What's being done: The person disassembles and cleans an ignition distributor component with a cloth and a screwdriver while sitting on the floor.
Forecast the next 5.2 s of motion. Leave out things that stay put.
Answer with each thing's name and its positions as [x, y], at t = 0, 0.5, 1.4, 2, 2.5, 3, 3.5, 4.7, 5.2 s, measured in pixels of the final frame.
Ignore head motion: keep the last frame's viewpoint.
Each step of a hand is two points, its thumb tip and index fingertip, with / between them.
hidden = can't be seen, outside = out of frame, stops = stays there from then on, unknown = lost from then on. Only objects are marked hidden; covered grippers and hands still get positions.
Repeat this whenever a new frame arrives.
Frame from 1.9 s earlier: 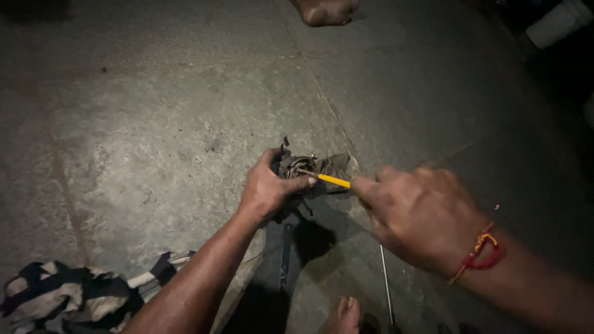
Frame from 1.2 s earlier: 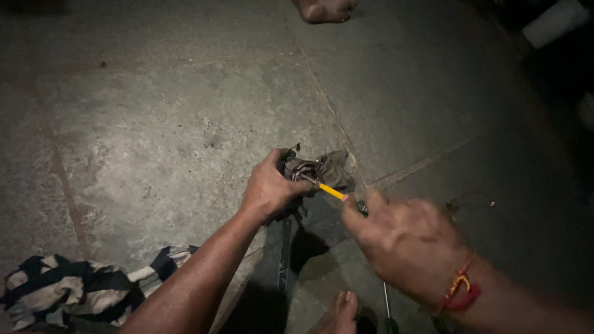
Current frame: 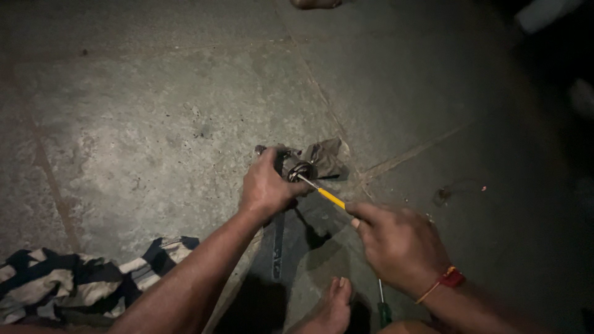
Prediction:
metal ignition distributor: [291, 171] [276, 166] [306, 179] [313, 185] [306, 179] [309, 182] [304, 177] [270, 174] [276, 168]
yellow-sleeved screwdriver with green handle: [338, 202] [373, 190] hidden hidden hidden hidden hidden [323, 183] [323, 183]
left hand: [307, 187]/[283, 153] [276, 148]/[273, 144] [279, 138]/[308, 158] [285, 134]/[325, 160] [278, 130]/[317, 158] [280, 136]/[313, 155] [274, 130]/[317, 162] [261, 149]/[269, 159] [274, 159]/[270, 160]
right hand: [356, 225]/[352, 209] [374, 220]/[379, 217] [337, 192]/[329, 179] [346, 180]/[324, 178] [346, 185]/[328, 179] [343, 183]/[327, 179] [341, 183]/[323, 180] [300, 196]/[299, 194] [295, 198]/[298, 193]

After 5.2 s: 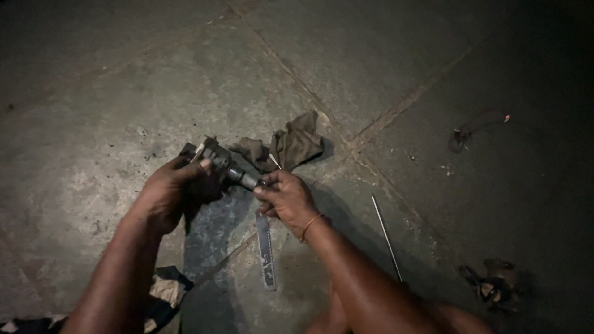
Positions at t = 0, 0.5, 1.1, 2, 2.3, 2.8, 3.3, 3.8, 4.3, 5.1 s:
metal ignition distributor: [221, 167] [213, 176] [204, 178] [204, 179] [204, 177] [202, 176] [198, 176] [199, 170] [198, 174] [203, 174]
left hand: [204, 160]/[209, 160] [202, 187]/[188, 180] [186, 193]/[172, 177] [187, 191]/[133, 161] [188, 190]/[134, 163] [186, 189]/[135, 160] [185, 189]/[144, 161] [181, 182]/[141, 155] [184, 185]/[141, 156] [184, 185]/[146, 158]
right hand: [257, 191]/[262, 183] [252, 192]/[257, 182] [250, 190]/[252, 186] [249, 196]/[251, 192] [252, 191]/[252, 197] [247, 193]/[250, 192] [238, 183]/[247, 172] [222, 253]/[222, 226] [239, 186]/[247, 160] [254, 186]/[251, 179]

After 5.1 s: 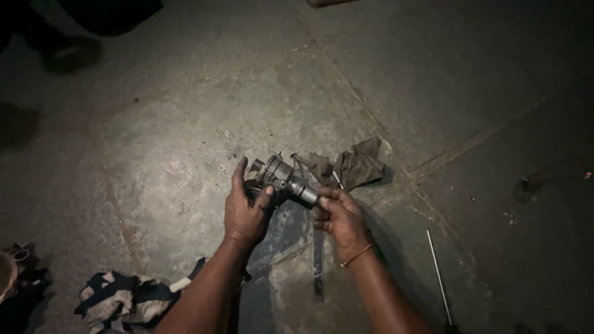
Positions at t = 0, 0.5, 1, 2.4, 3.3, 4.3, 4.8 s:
right hand: [325, 200]/[323, 194] [324, 195]/[318, 194] [322, 201]/[321, 192] [327, 194]/[323, 190] [321, 202]/[324, 191] [331, 191]/[318, 208] [326, 201]/[323, 200]

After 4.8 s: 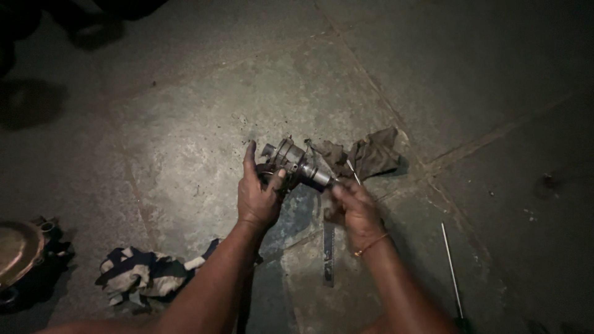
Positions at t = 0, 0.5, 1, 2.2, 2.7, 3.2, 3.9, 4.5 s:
brown cleaning rag: [370, 155] [370, 155] [370, 155] [370, 155] [358, 161] [323, 169] [313, 167] [317, 155]
left hand: [283, 170]/[250, 141] [283, 173]/[250, 142] [281, 172]/[256, 144] [282, 171]/[261, 143] [283, 171]/[261, 143] [283, 167]/[264, 140] [282, 170]/[262, 145] [280, 171]/[260, 145]
right hand: [340, 187]/[337, 187] [343, 181]/[333, 190] [360, 180]/[360, 185] [364, 178]/[369, 173] [366, 170]/[373, 170] [314, 176]/[324, 172] [302, 176]/[308, 167] [312, 162]/[318, 162]

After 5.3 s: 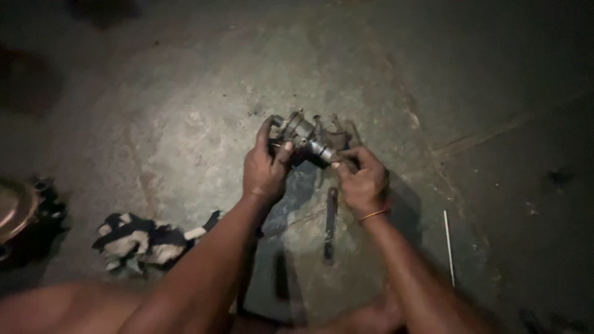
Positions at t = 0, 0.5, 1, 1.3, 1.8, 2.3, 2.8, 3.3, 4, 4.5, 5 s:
brown cleaning rag: [344, 158] [371, 152] [395, 162] stops
flat hacksaw blade piece: [330, 225] [330, 225] [330, 220] [352, 193] [355, 152] [330, 155] [332, 164] [331, 156] [339, 152] [339, 152] [347, 143]
right hand: [334, 162]/[342, 154] [373, 145]/[376, 143] [323, 218]/[341, 219] [352, 185]/[361, 188] [350, 162]/[362, 150] [334, 157]/[342, 143] [336, 161]/[342, 144] [332, 162]/[339, 146] [336, 163]/[346, 146] [335, 162]/[343, 146] [346, 160]/[357, 146]

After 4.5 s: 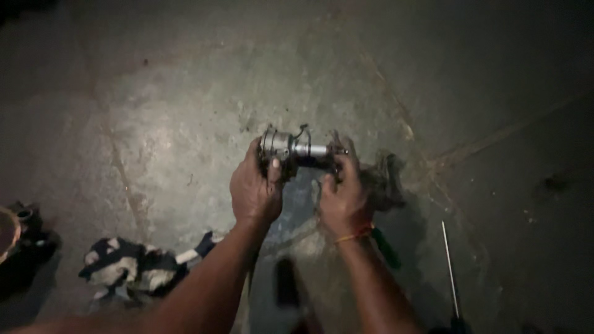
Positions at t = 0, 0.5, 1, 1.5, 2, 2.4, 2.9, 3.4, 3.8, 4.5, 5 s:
metal ignition distributor: [291, 148] [289, 149] [289, 147] [289, 148] [292, 148] [290, 148] [290, 152] [300, 145] [288, 147] [257, 150] [263, 151]
flat hacksaw blade piece: [329, 169] [336, 160] [341, 162] [330, 184] [348, 139] [371, 132] [356, 147] [367, 148] [356, 151] [342, 136] [311, 143]
left hand: [276, 160]/[259, 140] [276, 157]/[258, 140] [276, 158]/[258, 140] [278, 158]/[258, 138] [276, 158]/[258, 138] [273, 159]/[255, 138] [281, 162]/[257, 145] [283, 160]/[274, 137] [267, 144]/[231, 127] [237, 146]/[230, 137] [248, 150]/[235, 146]
right hand: [326, 178]/[333, 161] [337, 175]/[347, 161] [338, 171]/[348, 158] [331, 165]/[337, 155] [338, 144]/[333, 157] [355, 140]/[353, 144] [332, 151]/[328, 153] [334, 152]/[337, 153] [322, 156]/[326, 149] [348, 144]/[340, 148] [316, 149]/[324, 144]

